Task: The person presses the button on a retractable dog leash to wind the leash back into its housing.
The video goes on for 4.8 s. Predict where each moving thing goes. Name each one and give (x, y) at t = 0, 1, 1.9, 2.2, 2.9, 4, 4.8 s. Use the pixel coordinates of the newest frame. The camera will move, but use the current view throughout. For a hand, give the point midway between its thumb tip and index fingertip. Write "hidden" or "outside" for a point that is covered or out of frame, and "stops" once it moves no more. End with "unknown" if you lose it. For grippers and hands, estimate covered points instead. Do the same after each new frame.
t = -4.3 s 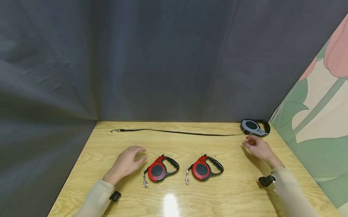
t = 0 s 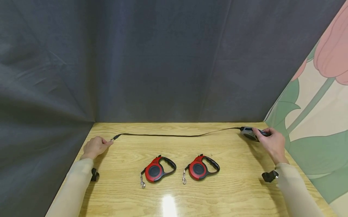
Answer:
grey and black retractable dog leash: (253, 134) (253, 134) (254, 134) (253, 135) (252, 138) (245, 141) (241, 143)
left hand: (114, 145) (109, 139) (104, 137) (102, 138) (95, 142) (99, 141) (101, 141)
right hand: (262, 132) (262, 133) (265, 133) (265, 132) (265, 132) (257, 134) (253, 136)

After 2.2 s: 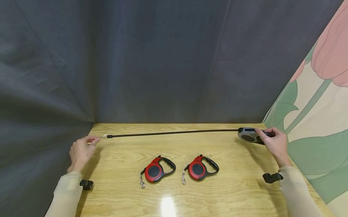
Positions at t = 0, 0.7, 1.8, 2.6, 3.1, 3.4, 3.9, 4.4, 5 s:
grey and black retractable dog leash: (251, 136) (250, 139) (243, 142) (240, 144) (236, 143) (235, 143) (233, 143) (229, 144) (228, 144)
left hand: (102, 138) (95, 142) (99, 142) (101, 141) (105, 142) (106, 142) (109, 144) (111, 144) (114, 145)
right hand: (264, 132) (264, 132) (256, 134) (252, 136) (248, 135) (246, 135) (243, 136) (240, 136) (237, 137)

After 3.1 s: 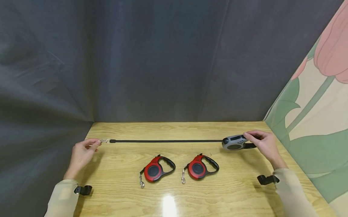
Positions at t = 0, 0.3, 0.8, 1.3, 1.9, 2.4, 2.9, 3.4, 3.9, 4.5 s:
grey and black retractable dog leash: (237, 142) (235, 142) (233, 142) (229, 143) (228, 143) (225, 143) (223, 143) (221, 143) (219, 143) (217, 143)
left hand: (104, 141) (105, 142) (108, 143) (110, 144) (113, 145) (113, 145) (113, 145) (116, 145) (119, 144) (122, 145)
right hand: (248, 134) (246, 134) (244, 134) (240, 135) (238, 136) (236, 135) (234, 135) (232, 135) (228, 135) (227, 135)

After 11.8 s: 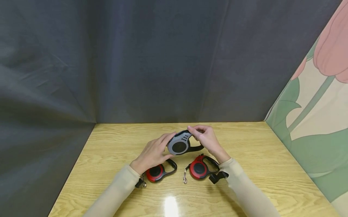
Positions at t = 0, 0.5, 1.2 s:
right hand: (193, 131) (189, 133) (187, 141)

